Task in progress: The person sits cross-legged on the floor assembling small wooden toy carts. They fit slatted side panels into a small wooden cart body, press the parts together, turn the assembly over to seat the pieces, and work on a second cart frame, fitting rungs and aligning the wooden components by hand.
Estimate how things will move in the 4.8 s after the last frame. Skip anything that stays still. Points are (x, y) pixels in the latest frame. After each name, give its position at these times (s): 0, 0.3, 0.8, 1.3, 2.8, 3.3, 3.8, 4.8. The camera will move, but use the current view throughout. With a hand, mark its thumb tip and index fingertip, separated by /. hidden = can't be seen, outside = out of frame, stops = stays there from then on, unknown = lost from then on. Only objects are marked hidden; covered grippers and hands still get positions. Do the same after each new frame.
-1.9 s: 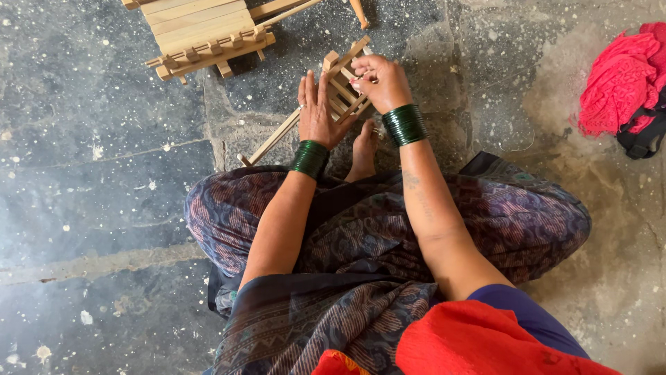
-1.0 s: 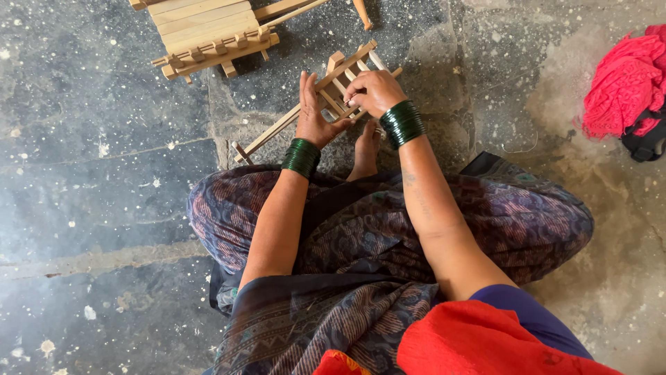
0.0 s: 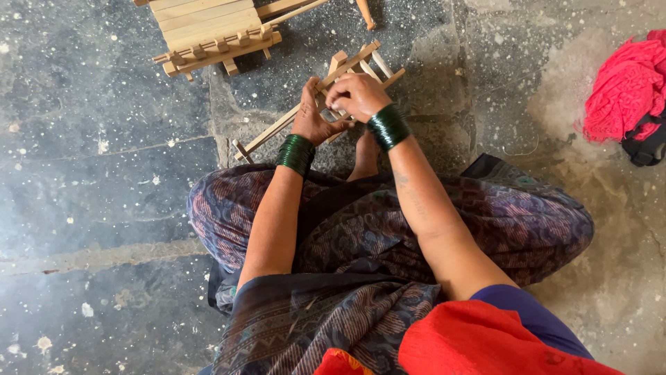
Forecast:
small scrap of sandpaper: (337, 109) (336, 110) (350, 94) (351, 100) (363, 84) (374, 73) (367, 74) (390, 75)
right hand: (331, 101)/(331, 103) (330, 102)/(331, 104) (348, 91)/(347, 92) (349, 92)/(349, 94) (360, 79)/(361, 80) (372, 65)/(373, 68) (366, 65)/(367, 71) (386, 67)/(386, 69)

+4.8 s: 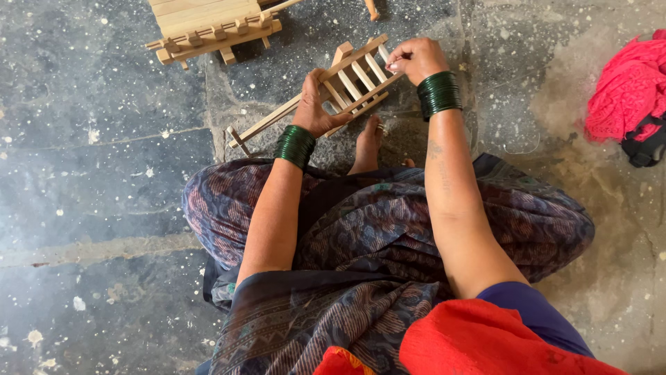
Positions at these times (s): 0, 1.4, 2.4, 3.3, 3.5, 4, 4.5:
small scrap of sandpaper: (392, 68) hidden hidden (398, 59) (396, 55) (404, 53) hidden
left hand: (352, 121)/(323, 69) (354, 116)/(326, 67) (355, 116)/(326, 64) (347, 121)/(307, 66) (349, 103)/(313, 60) (333, 83)/(325, 71) (322, 66)/(312, 57)
right hand: (388, 60)/(388, 62) (330, 63)/(327, 70) (336, 61)/(334, 67) (394, 47)/(395, 43) (396, 49)/(397, 43) (402, 46)/(405, 43) (371, 90)/(369, 83)

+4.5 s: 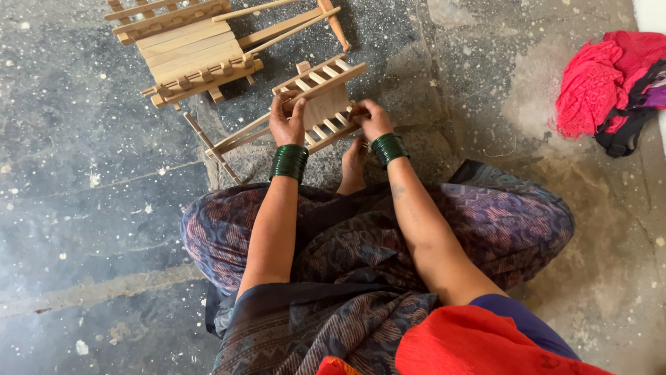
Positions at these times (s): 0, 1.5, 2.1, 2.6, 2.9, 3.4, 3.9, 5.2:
small wooden toy cart: (324, 103) (316, 100) (318, 105) (319, 105) (319, 103) (323, 119) (326, 122) (323, 109)
small scrap of sandpaper: hidden hidden hidden (384, 96) (356, 117) (361, 100) (357, 99) (343, 120)
left hand: (305, 97)/(295, 90) (320, 132)/(315, 126) (316, 139)/(311, 131) (319, 141)/(303, 134) (316, 135)/(307, 134) (297, 112)/(294, 106) (298, 111)/(293, 108) (311, 108)/(290, 97)
right hand: (354, 114)/(351, 108) (340, 106)/(336, 106) (360, 103)/(355, 102) (387, 95)/(383, 94) (357, 114)/(354, 113) (362, 98)/(359, 97) (358, 96)/(354, 95) (342, 119)/(337, 119)

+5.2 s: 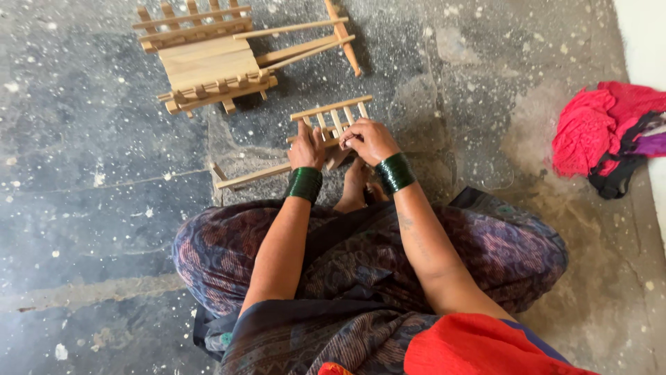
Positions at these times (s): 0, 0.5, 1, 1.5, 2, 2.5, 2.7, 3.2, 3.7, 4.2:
left hand: (318, 127)/(298, 115) (321, 126)/(303, 117) (322, 126)/(304, 117) (323, 126)/(306, 117) (330, 131)/(296, 119) (324, 132)/(295, 109) (345, 138)/(300, 108) (341, 145)/(290, 109) (339, 153)/(294, 109) (338, 148)/(291, 110)
right hand: (347, 140)/(343, 140) (345, 138)/(341, 138) (348, 143)/(344, 141) (351, 134)/(348, 132) (345, 148)/(342, 140) (349, 141)/(349, 139) (361, 130)/(359, 128) (345, 129)/(344, 130) (340, 125)/(338, 130) (352, 145)/(351, 143)

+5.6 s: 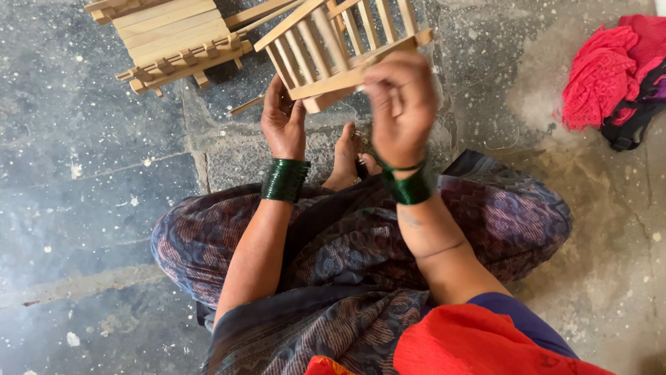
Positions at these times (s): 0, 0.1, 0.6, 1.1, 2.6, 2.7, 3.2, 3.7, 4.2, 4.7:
small wooden toy cart: (335, 52) (331, 56) (314, 47) (306, 42) (306, 39) (305, 39) (313, 35) (315, 40) (323, 57) (331, 66)
small scrap of sandpaper: (362, 73) (339, 73) (304, 69) (342, 22) hidden hidden (377, 12) (385, 22) (380, 16) (404, 37)
left hand: (303, 99)/(278, 75) (299, 98)/(276, 72) (301, 96)/(262, 52) (304, 79)/(263, 38) (304, 76)/(262, 35) (303, 75)/(261, 36) (305, 74)/(264, 35) (301, 81)/(262, 40) (299, 89)/(270, 42) (310, 92)/(286, 44)
right hand: (371, 76)/(371, 73) (343, 86)/(341, 81) (310, 63)/(305, 58) (347, 21)/(342, 20) (354, 18)/(349, 16) (352, 16)/(346, 16) (385, 8)/(378, 10) (392, 15)/(389, 12) (384, 20)/(382, 14) (411, 32)/(409, 32)

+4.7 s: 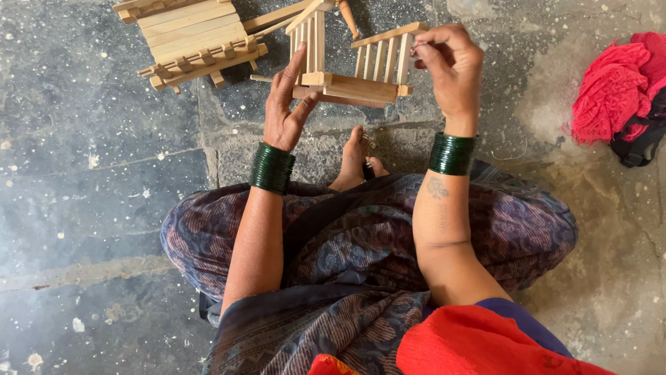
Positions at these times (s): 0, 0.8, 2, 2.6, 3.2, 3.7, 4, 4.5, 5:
small wooden toy cart: (343, 71) (348, 77) (362, 85) (356, 100) (358, 97) (401, 70) (416, 44) (433, 36) (431, 35)
small scrap of sandpaper: (415, 46) (428, 38) hidden hidden hidden hidden hidden hidden hidden
left hand: (322, 95)/(300, 49) (321, 99)/(307, 52) (335, 107)/(324, 60) (319, 99)/(315, 66) (315, 109)/(317, 73) (360, 130)/(356, 98) (367, 145)/(373, 131) (372, 148)/(378, 136) (372, 154)/(367, 154)
right hand: (422, 41)/(421, 41) (438, 25)/(435, 23) (433, 72)/(424, 64) (399, 83)/(384, 71) (405, 73)/(391, 85) (438, 51)/(437, 52) (452, 29)/(451, 28) (466, 21)/(471, 13) (269, 70)/(265, 27)

